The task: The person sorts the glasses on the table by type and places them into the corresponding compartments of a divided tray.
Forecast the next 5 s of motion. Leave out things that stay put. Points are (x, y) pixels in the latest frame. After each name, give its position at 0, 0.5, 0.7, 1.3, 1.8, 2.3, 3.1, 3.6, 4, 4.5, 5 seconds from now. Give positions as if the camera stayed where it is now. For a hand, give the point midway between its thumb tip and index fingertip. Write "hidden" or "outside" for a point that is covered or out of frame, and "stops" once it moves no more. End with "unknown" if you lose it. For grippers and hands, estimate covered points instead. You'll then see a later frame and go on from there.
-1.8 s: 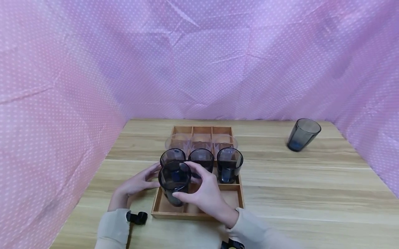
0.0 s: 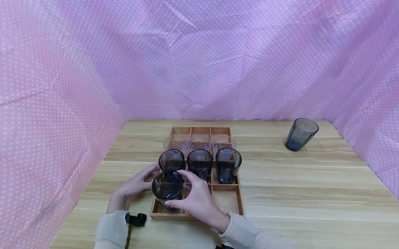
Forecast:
right hand: (168, 189) (166, 191) (166, 192) (168, 194) (169, 195) (180, 191) (210, 189) (231, 177) (253, 170) (270, 168) (287, 161)

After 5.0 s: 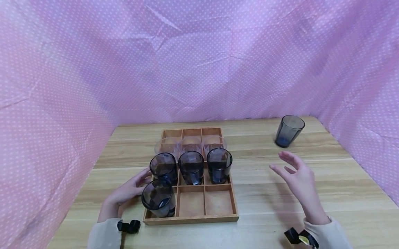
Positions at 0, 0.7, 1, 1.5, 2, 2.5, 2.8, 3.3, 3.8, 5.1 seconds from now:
dark gray glass tumbler: (289, 131) (289, 131) (289, 131) (289, 131) (289, 131) (289, 130) (289, 131) (288, 131) (294, 132) (276, 156)
right hand: (277, 158) (292, 145) (295, 139) (300, 131) (296, 126) (296, 126) (296, 126) (294, 126) (299, 126) (283, 156)

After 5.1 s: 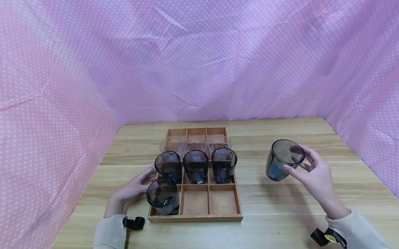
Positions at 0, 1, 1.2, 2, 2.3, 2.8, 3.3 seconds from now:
dark gray glass tumbler: (284, 160) (244, 176) (234, 179) (204, 184) (199, 186) (196, 190) hidden
right hand: (290, 157) (248, 174) (238, 177) (205, 182) (200, 184) (198, 188) unknown

